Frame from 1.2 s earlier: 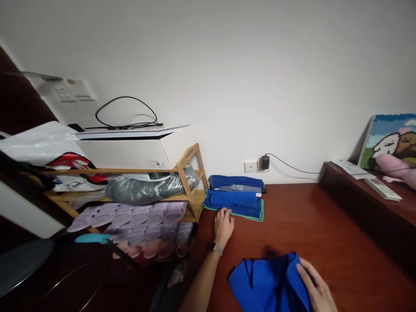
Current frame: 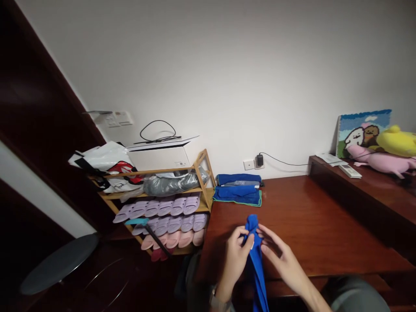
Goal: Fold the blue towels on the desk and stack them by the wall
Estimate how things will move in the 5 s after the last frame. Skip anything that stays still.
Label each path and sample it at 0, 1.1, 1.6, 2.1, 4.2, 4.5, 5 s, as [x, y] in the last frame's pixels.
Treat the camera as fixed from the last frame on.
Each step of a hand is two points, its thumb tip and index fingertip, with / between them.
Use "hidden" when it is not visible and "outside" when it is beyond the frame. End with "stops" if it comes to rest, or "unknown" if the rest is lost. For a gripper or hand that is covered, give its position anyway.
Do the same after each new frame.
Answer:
blue towel with white tag: [256, 260] [262, 273] [269, 229] [282, 228] [275, 237] [276, 231] [276, 231]
left hand: [254, 235]/[251, 238] [265, 228]/[268, 229] [200, 184]/[200, 184] [193, 195]/[193, 195] [222, 253]/[221, 238] [237, 221]/[236, 213] [229, 220]/[227, 211]
right hand: [262, 246]/[257, 227] [263, 248]/[263, 236] [337, 218]/[326, 223] [370, 221]/[361, 212] unknown

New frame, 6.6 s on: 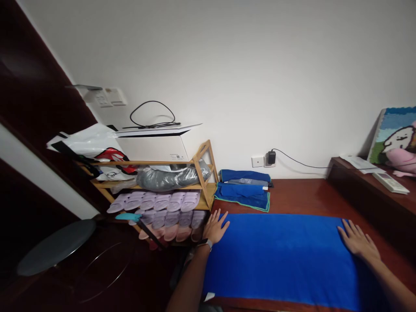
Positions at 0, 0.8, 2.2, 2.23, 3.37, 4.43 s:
right hand: [336, 229]/[336, 216] [257, 224]/[259, 212] [242, 230]/[243, 218] [238, 232]/[240, 219] [303, 218]/[304, 209] [341, 232]/[343, 220]

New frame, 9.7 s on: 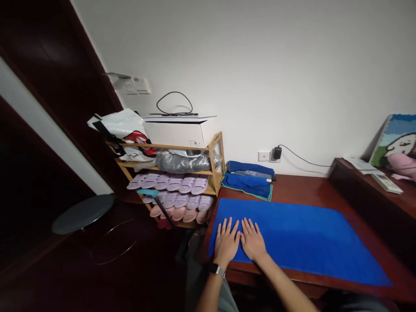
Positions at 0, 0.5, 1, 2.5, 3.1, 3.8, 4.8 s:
left hand: [238, 233]/[239, 221] [238, 233]/[238, 220] [233, 229]/[231, 217] [234, 209]/[232, 200] unknown
right hand: [240, 234]/[241, 220] [346, 249]/[345, 237] [341, 243]/[337, 232] [277, 204]/[276, 196] [320, 216]/[323, 208] [324, 212]/[326, 207] [330, 220]/[332, 211]

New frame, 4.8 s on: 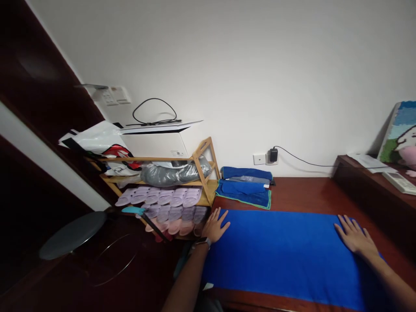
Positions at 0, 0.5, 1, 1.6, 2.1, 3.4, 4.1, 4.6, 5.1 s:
right hand: [338, 228]/[340, 217] [257, 221]/[256, 210] [302, 223]/[303, 212] [334, 221]/[338, 215] [234, 227]/[234, 216] [251, 224]/[251, 213] [338, 225]/[339, 212] [236, 229]/[236, 216] unknown

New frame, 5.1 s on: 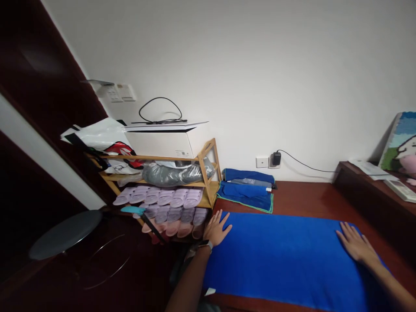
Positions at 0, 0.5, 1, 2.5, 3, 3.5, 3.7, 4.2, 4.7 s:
blue towel with white tag: [291, 258] [291, 258] [291, 258] [289, 257] [267, 261] [243, 255] [240, 259] [244, 271] [317, 293]
left hand: [230, 226]/[228, 213] [230, 239]/[231, 227] [236, 267]/[235, 248] unknown

